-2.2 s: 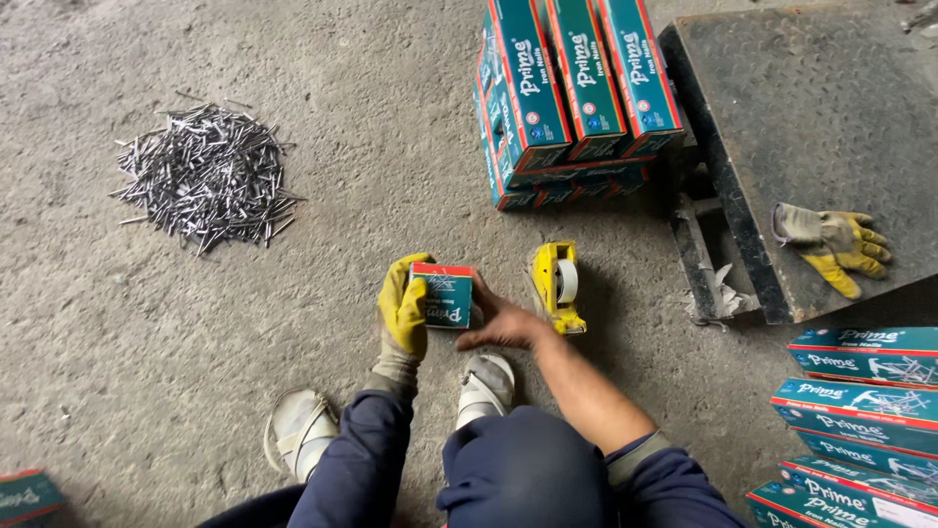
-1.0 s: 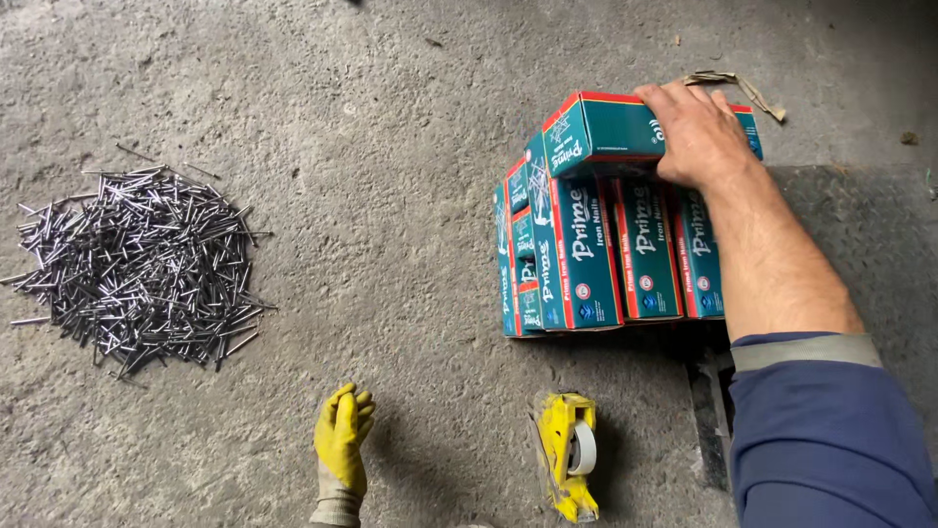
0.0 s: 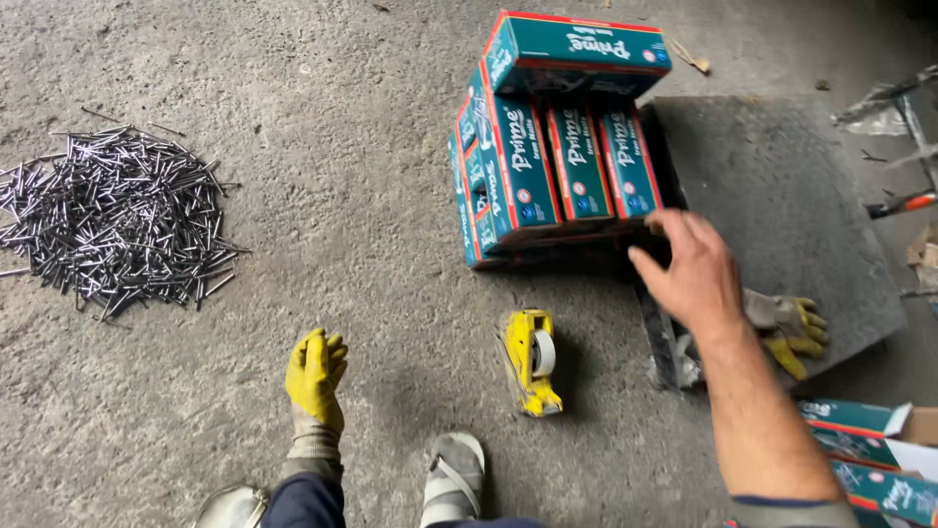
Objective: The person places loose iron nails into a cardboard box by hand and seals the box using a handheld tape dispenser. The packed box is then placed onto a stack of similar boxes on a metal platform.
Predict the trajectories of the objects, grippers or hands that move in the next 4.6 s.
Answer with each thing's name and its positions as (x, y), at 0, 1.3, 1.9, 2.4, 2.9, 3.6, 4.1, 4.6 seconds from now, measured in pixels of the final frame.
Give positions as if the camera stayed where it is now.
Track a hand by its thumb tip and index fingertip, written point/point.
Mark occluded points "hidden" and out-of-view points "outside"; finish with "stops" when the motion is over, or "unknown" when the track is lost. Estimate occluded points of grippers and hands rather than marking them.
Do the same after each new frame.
teal Prime nail box: hidden outside (477, 377) (485, 385) (478, 395) (472, 400) stops
left hand: (316, 339)/(321, 331) (417, 362)/(407, 335) (434, 354)/(447, 332) (473, 367)/(472, 344) (465, 374)/(468, 373) (488, 413)/(457, 345) (483, 414)/(461, 362) (478, 412)/(458, 364)
right hand: (637, 252)/(648, 224) outside (436, 471)/(428, 456) (493, 435)/(535, 379) (472, 428)/(491, 377) (470, 361)/(478, 353) (552, 360)/(555, 366) (550, 374)/(541, 382)

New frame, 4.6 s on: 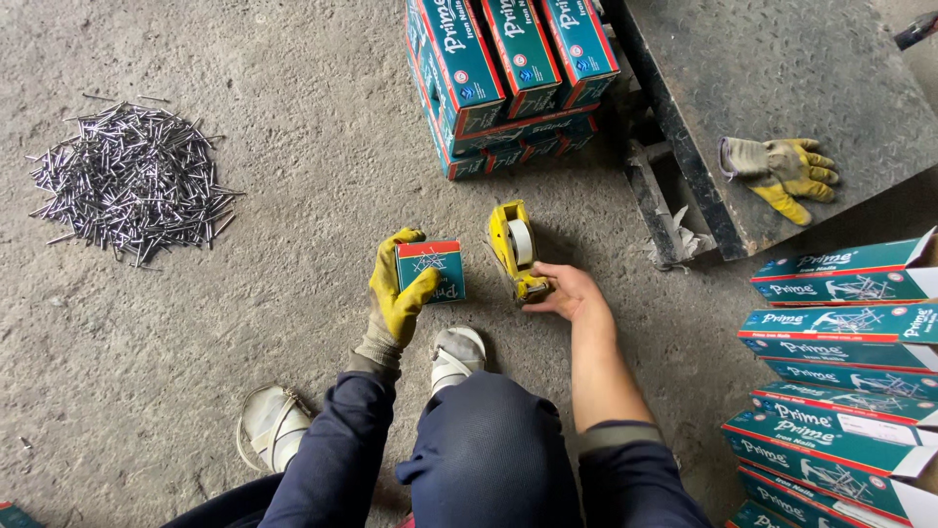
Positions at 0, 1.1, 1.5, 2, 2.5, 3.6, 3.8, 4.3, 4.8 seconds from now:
teal Prime nail box: (431, 271) (434, 275) (433, 276) (433, 278) (431, 273) (435, 277) (410, 265) (378, 209) outside
left hand: (436, 275)/(416, 238) (439, 276)/(418, 240) (440, 279)/(418, 243) (443, 277)/(419, 241) (444, 271)/(419, 237) (419, 275)/(409, 238) (383, 256)/(386, 227) (257, 259)/(296, 230) (300, 269)/(323, 254)
right hand: (535, 263)/(530, 273) (532, 296)/(532, 304) (532, 299)/(535, 307) (534, 317)/(551, 328) (419, 242)/(422, 232) (427, 278)/(424, 257) (435, 317)/(418, 231) (434, 246)/(412, 172) outside

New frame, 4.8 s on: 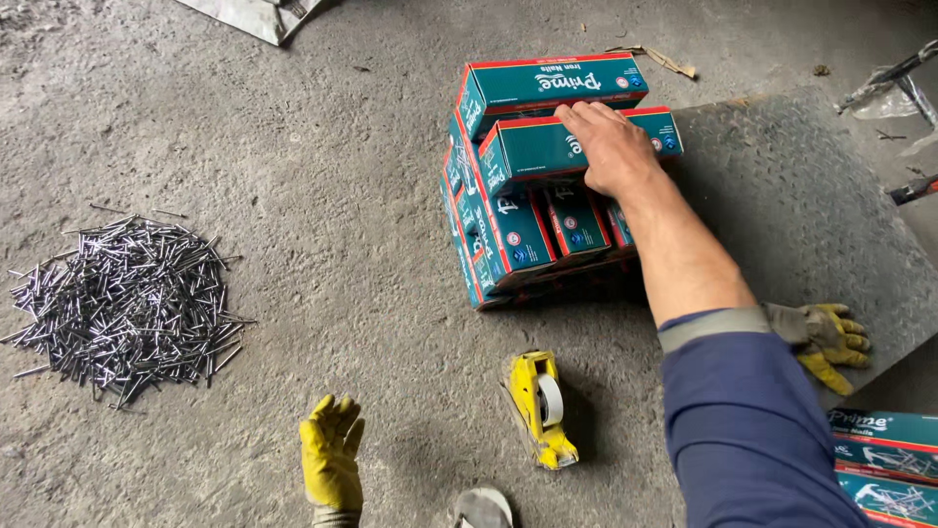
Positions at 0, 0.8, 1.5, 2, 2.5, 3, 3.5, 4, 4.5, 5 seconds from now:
teal Prime nail box: (580, 148) (588, 184) stops
teal Prime nail box: hidden hidden hidden outside (498, 431) (394, 451) (422, 479) (363, 489) (361, 509) (369, 501)
yellow tape dispenser: (542, 408) (542, 408) (542, 408) (542, 408) (542, 408) (542, 408) (542, 408) (477, 384) (508, 384) (524, 405)
left hand: (306, 427)/(332, 400) (342, 416)/(355, 402) (355, 428)/(368, 414) (413, 428)/(413, 402) (437, 414)/(450, 374) (328, 483)/(351, 408) (347, 471)/(384, 448) (298, 458)/(338, 435) (304, 478)/(364, 457) (306, 497)/(348, 458)
right hand: (606, 166)/(559, 108) outside unknown

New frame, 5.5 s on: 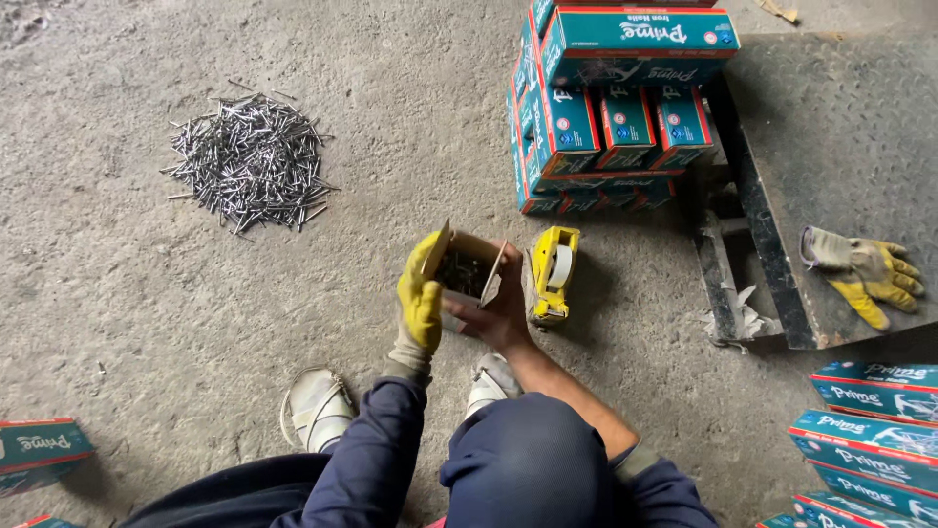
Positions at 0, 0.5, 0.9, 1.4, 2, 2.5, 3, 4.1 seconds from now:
teal Prime nail box: (466, 274) (464, 289) (469, 297) (450, 274) (462, 279) stops
left hand: (437, 278)/(442, 238) (472, 275)/(463, 244) (461, 280)/(465, 249) (445, 268)/(416, 239) (453, 275)/(444, 248) (452, 279)/(444, 250) stops
right hand: (437, 312)/(484, 251) (480, 273)/(475, 270) (472, 268)/(479, 260) (465, 261)/(470, 253) (503, 184)/(442, 155) (573, 287)/(575, 296) (550, 288)/(543, 298) (564, 327)/(570, 332)

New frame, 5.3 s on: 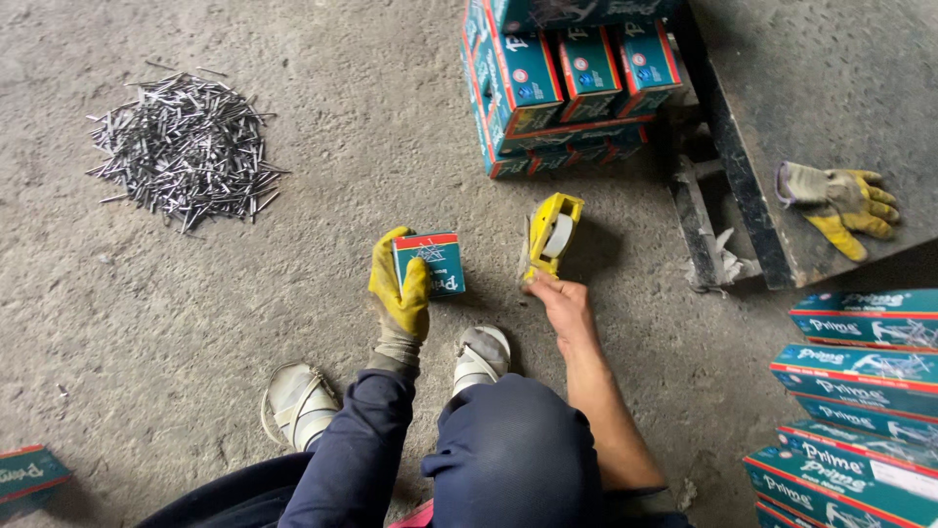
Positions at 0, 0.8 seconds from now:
right hand: (527, 279)/(527, 273) (425, 231)/(466, 178)

